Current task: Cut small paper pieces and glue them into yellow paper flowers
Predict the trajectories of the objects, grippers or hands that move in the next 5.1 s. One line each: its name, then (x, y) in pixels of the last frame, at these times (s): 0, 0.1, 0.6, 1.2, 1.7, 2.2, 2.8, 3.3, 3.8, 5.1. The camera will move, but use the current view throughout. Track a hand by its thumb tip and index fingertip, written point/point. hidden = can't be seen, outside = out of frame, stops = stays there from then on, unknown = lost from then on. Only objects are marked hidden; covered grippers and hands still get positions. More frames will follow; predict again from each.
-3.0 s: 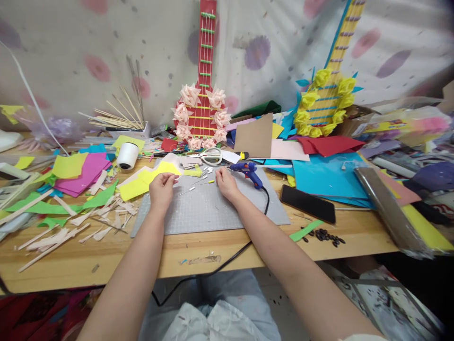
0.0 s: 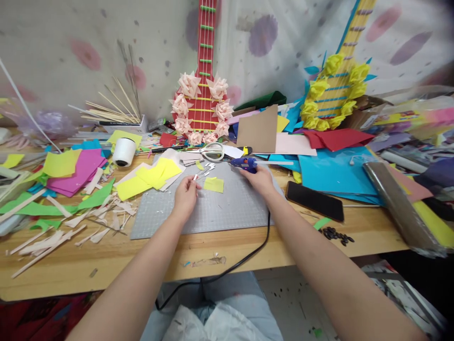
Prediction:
blue hot glue gun: (247, 164) (246, 161) (230, 163) (220, 174) (219, 175) (219, 174) stops
right hand: (240, 169)/(246, 171) (239, 167)/(243, 169) (223, 170)/(225, 174) (215, 180)/(215, 176) (214, 182)/(214, 181) (214, 182)/(213, 179) (213, 182)/(212, 178) (215, 179)/(215, 176) stops

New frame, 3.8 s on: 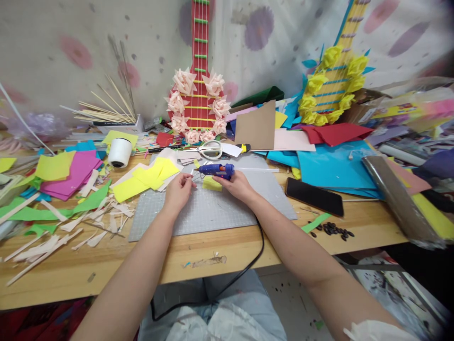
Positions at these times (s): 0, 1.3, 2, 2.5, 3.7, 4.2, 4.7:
small yellow paper piece: (212, 183) (212, 183) (212, 183) (212, 183) (209, 174) (203, 175) (202, 176)
blue hot glue gun: (219, 170) (220, 171) (248, 157) (258, 158) (260, 162) stops
small white paper strip: (191, 175) (191, 174) (191, 172) (184, 169) (193, 174) stops
right hand: (214, 177)/(213, 174) (214, 178)/(214, 177) (241, 163)/(244, 163) (252, 165)/(259, 164) (210, 174)/(213, 172) (203, 179)/(211, 174) (202, 180)/(209, 173)

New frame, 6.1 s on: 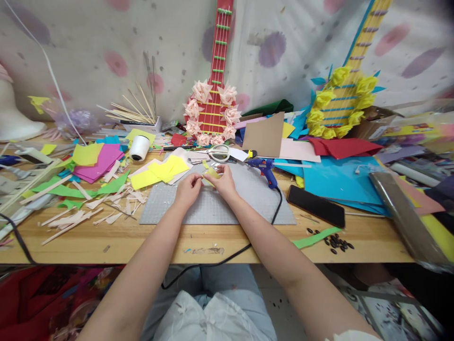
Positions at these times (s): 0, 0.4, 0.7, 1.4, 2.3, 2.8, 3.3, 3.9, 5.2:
small yellow paper piece: (211, 173) (211, 173) (212, 174) (209, 174) (199, 173) (206, 170) stops
left hand: (201, 180)/(203, 181) (201, 180)/(205, 181) (201, 180)/(204, 180) (202, 180)/(204, 181) (200, 176)/(201, 177) (205, 175)/(207, 176) (206, 182)/(209, 184) (206, 182)/(208, 181) (210, 175)/(204, 171)
right hand: (206, 175)/(216, 167) (206, 175)/(216, 168) (205, 176)/(216, 168) (208, 172)/(217, 167) (217, 163)/(215, 165) (213, 170)/(215, 167) (209, 176)/(214, 167) (214, 172)/(216, 170) (209, 177)/(215, 167)

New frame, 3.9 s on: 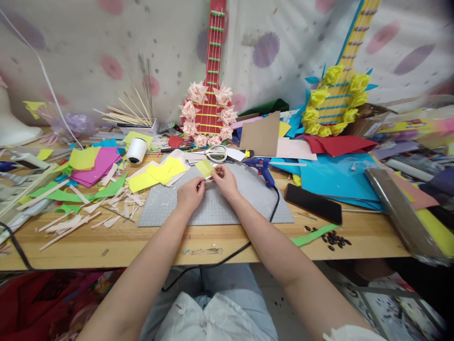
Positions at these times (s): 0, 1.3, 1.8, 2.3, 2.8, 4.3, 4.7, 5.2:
left hand: (203, 183)/(206, 182) (207, 175)/(202, 172) (211, 178)/(205, 173) (209, 178)/(203, 172) stops

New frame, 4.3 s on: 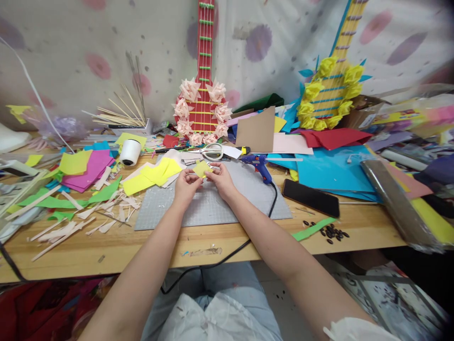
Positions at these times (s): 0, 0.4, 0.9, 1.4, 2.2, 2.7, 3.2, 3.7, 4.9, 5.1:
small yellow paper piece: (201, 170) (201, 169) (203, 168) (201, 169) (200, 167) (198, 168) (192, 168) (183, 167) (172, 166) (173, 167)
white-handled scissors: (209, 152) (209, 152) (209, 152) (209, 152) (209, 152) (209, 152) (209, 152) (208, 153) (201, 177) (197, 176)
left hand: (205, 179)/(194, 172) (203, 178)/(194, 172) (200, 174)/(196, 172) (205, 177)/(201, 168) (204, 175)/(200, 167) (204, 175)/(198, 168) (197, 174)/(190, 169) (188, 174)/(181, 167) (178, 172)/(171, 170) (180, 173)/(173, 170)
right hand: (205, 172)/(211, 165) (204, 173)/(211, 166) (203, 174)/(211, 167) (202, 174)/(209, 169) (202, 173)/(205, 163) (204, 172)/(210, 161) (219, 162)/(225, 158) (224, 158)/(221, 155) (196, 184)/(206, 186) (191, 181)/(203, 186)

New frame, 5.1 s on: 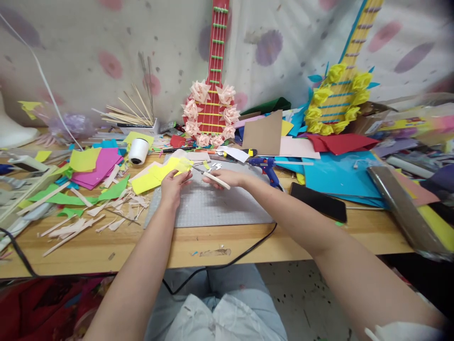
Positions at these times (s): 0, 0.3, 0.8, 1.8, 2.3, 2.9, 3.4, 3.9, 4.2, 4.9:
small yellow paper piece: (182, 167) (184, 166) (184, 166) (189, 170) (191, 172) (193, 172) (194, 172) (196, 173) (199, 175) (200, 175)
white-handled scissors: (210, 176) (208, 176) (209, 176) (218, 157) (226, 155) stops
left hand: (189, 172)/(182, 170) (190, 172)/(185, 169) (190, 172)/(183, 169) (195, 175)/(187, 170) (199, 178)/(193, 173) (200, 178)/(193, 175) (200, 177)/(194, 173) (201, 179)/(198, 174) (204, 182)/(202, 176) (205, 182)/(203, 175)
right hand: (201, 181)/(211, 186) (198, 181)/(208, 185) (201, 182)/(213, 185) (214, 160)/(222, 157) (204, 154)/(206, 154) (206, 155)/(210, 158) (200, 175)/(205, 167) (202, 179)/(203, 170) (205, 180)/(207, 177) (205, 177)/(208, 178)

